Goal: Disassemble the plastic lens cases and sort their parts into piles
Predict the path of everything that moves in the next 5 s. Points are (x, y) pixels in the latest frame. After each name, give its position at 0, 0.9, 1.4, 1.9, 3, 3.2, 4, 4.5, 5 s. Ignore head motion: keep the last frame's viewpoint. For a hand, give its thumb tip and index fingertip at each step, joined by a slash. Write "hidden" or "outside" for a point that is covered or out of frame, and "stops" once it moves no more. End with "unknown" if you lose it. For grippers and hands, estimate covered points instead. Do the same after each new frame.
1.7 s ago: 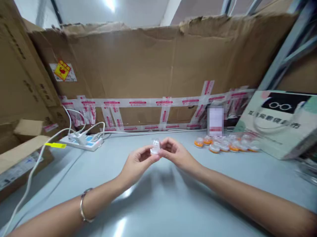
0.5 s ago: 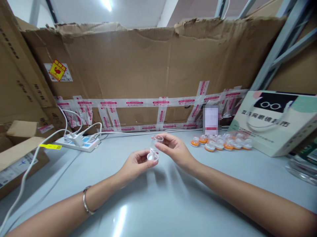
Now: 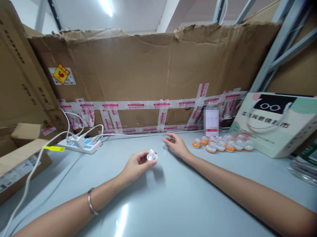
clear plastic cap: (166, 143) (177, 135) stops
white perforated basket lid: (152, 152) (151, 154) (150, 153) (153, 153) (160, 141) (160, 140) (151, 154) (145, 150) (150, 154)
white lens holder stem: (152, 155) (151, 156) (150, 155) (152, 155) (158, 146) (159, 144) (151, 158) (146, 153) (150, 157)
white round cup insert: (152, 157) (150, 159) (149, 159) (150, 158) (151, 158) (153, 163) (154, 168) stops
left hand: (156, 161)/(156, 155) (156, 162)/(155, 158) (156, 163)/(152, 158) (158, 162)/(159, 157) (157, 163)/(155, 154) (157, 171)/(158, 159) (152, 158)/(152, 156) (147, 153)/(147, 151) (152, 157)/(151, 155)
right hand: (163, 139)/(165, 135) (173, 133)/(178, 126) (150, 158)/(150, 153) (151, 155)/(151, 157) (157, 144)/(157, 144) (158, 145)/(158, 142) (151, 157)/(148, 163) (184, 137)/(183, 136) (202, 143)/(204, 145)

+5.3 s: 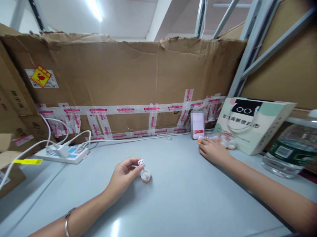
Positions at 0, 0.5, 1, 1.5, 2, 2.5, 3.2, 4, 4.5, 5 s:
white perforated basket lid: (141, 162) (141, 162) (141, 160) (143, 159) (146, 163) (146, 160) (165, 143) (165, 147) (168, 146) (168, 146)
left hand: (143, 165)/(142, 163) (145, 166)/(143, 163) (142, 167)/(144, 163) (144, 167)/(146, 161) (145, 168)/(149, 165) (144, 168)/(147, 164) (141, 166)/(143, 161) (140, 164)/(141, 160) (140, 164)/(143, 160) (141, 163)/(143, 162)
right hand: (200, 148)/(202, 150) (169, 153)/(166, 154) (144, 162)/(143, 162) (147, 161)/(145, 165) (145, 163)/(143, 167) (145, 162)/(140, 165) (165, 144)/(166, 145) (167, 146)/(166, 147) (169, 140)/(169, 139) (144, 162)/(143, 161)

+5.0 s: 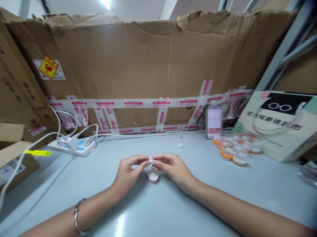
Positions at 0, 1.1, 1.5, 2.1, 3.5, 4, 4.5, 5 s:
white perforated basket lid: (151, 161) (153, 166) (154, 166) (160, 155) (182, 150) stops
white lens holder stem: (151, 163) (152, 167) (153, 168) (147, 159) (176, 138) (200, 147) stops
left hand: (149, 162)/(151, 161) (149, 165)/(152, 169) (150, 167)/(154, 167) (149, 162)/(149, 157) (149, 168)/(153, 158) (147, 164)/(151, 161) (148, 187)/(149, 165) (153, 184)/(152, 175)
right hand: (152, 162)/(151, 160) (152, 165)/(146, 163) (153, 162)/(150, 164) (161, 149)/(160, 151) (176, 137)/(176, 136) (198, 145)/(197, 146) (166, 158)/(167, 154) (154, 179)/(153, 173)

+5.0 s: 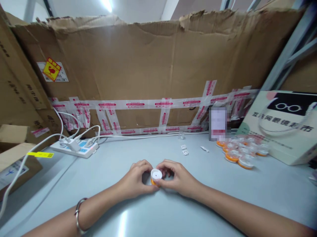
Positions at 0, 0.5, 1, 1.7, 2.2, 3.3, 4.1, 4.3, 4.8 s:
white round cup insert: (157, 174) (150, 152) (157, 152) stops
orange round base: (155, 182) (155, 182) (156, 180) (157, 176) (158, 181) (159, 181) (161, 182) (161, 182) (157, 182)
small white gear: hidden (155, 179) (155, 177) (156, 174) (157, 179) hidden (121, 167) stops
left hand: (157, 188)/(155, 178) (156, 192)/(157, 180) (155, 188)/(157, 178) (159, 184)/(157, 175) (157, 178)/(158, 184) (127, 163)/(126, 168) (158, 186)/(158, 186) (159, 186)/(158, 187) (126, 161)/(126, 163)
right hand: (158, 182)/(156, 175) (150, 156)/(150, 152) (156, 156)/(157, 150) (159, 184)/(157, 175) (160, 189)/(156, 181) (161, 189)/(157, 181) (159, 189)/(157, 181) (159, 191)/(157, 182) (160, 189)/(155, 180)

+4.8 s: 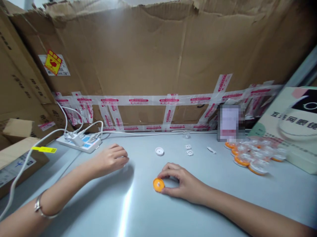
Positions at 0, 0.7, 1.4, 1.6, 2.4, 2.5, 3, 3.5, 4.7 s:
orange round base: (158, 185) (158, 183) (160, 181) (161, 180) (157, 182) (157, 182) (156, 183) (157, 183) (131, 154)
left hand: (126, 160)/(127, 163) (137, 172)/(139, 172) (158, 178)/(156, 182) (157, 182)/(153, 186) (150, 169)/(148, 172) (133, 160)/(133, 162) (103, 161)/(105, 163) (131, 174)/(134, 169) (139, 161)/(142, 151)
right hand: (161, 191)/(157, 181) (161, 189)/(156, 180) (160, 186)/(157, 179) (162, 185)/(158, 180) (161, 188)/(157, 181) (161, 188)/(157, 180) (160, 189)/(156, 181) (160, 189)/(156, 180) (164, 172)/(160, 166)

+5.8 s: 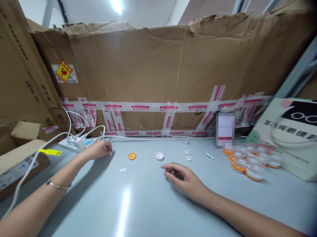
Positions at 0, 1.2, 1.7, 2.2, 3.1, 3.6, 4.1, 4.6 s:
orange and white lens case: (239, 166) (199, 173) (162, 188) stops
clear plastic cap: (240, 163) (200, 169) (164, 183) (162, 182) (162, 181) (173, 163) (194, 141) (192, 144)
left hand: (109, 152)/(111, 152) (134, 152)/(135, 149) (167, 199)/(162, 188) (163, 200)/(161, 177) (163, 196)/(160, 167) (164, 197)/(161, 169) (163, 198)/(161, 171) (163, 198)/(161, 172)
right hand: (166, 173)/(161, 170) (202, 170)/(201, 168) (159, 190)/(161, 184) (162, 195)/(156, 181) (163, 191)/(161, 166) (173, 168)/(175, 155) (194, 141)/(193, 137) (177, 158)/(176, 154)

